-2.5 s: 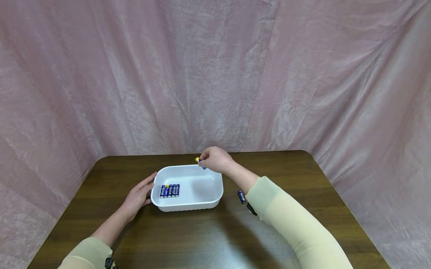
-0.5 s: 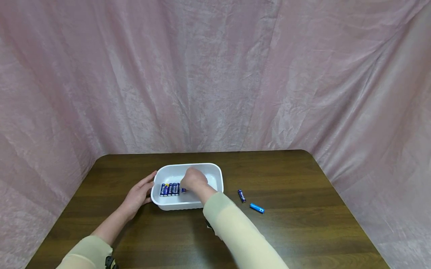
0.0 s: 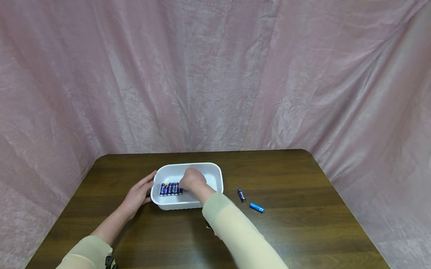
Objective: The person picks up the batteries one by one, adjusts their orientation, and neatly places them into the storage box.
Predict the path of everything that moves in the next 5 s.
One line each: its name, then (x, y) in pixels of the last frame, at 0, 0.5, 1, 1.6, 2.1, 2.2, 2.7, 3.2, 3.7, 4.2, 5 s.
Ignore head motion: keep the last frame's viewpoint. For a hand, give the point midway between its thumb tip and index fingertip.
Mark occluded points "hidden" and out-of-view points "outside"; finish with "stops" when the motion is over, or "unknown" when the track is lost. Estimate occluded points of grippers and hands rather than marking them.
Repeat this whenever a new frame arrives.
right hand: (183, 186) (183, 185) (182, 181) (192, 171) (207, 163) (210, 162) (224, 160) (238, 164) (247, 169) (252, 175) (253, 193)

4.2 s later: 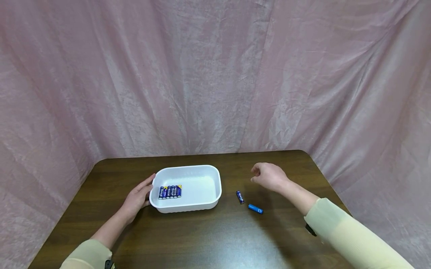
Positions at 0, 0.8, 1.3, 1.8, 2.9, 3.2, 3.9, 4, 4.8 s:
light blue battery: (255, 208) (255, 208) (255, 208) (255, 208) (255, 202) (254, 196) (243, 177) (240, 176) (218, 164)
right hand: (250, 176) (251, 194) (252, 205) (252, 208) (252, 202) (251, 195) (240, 177) (237, 175) (214, 163)

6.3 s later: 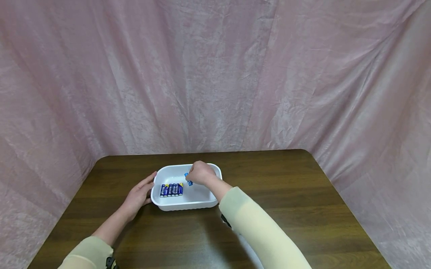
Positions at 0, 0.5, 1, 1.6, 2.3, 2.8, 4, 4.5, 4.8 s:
light blue battery: (189, 179) (188, 184) (186, 188) stops
right hand: (189, 180) (189, 183) (188, 185) (188, 186) (190, 181) (195, 174) (231, 171) (239, 186) (240, 194)

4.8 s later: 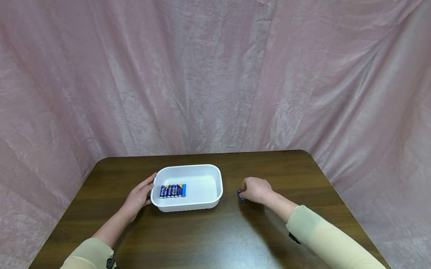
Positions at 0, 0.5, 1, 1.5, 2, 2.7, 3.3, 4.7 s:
dark blue battery with white lettering: (241, 197) (240, 196) (241, 195) (242, 188) (244, 179) (242, 171) (227, 161) (194, 164)
right hand: (240, 194) (239, 196) (240, 195) (242, 189) (244, 180) (240, 171) (224, 161) (192, 165)

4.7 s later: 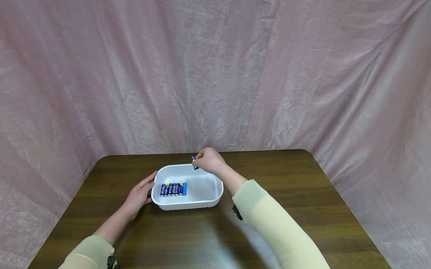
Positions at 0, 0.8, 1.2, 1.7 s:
dark blue battery with white lettering: (195, 163) (191, 173) (190, 182) (190, 186)
right hand: (193, 164) (190, 176) (190, 183) (191, 186)

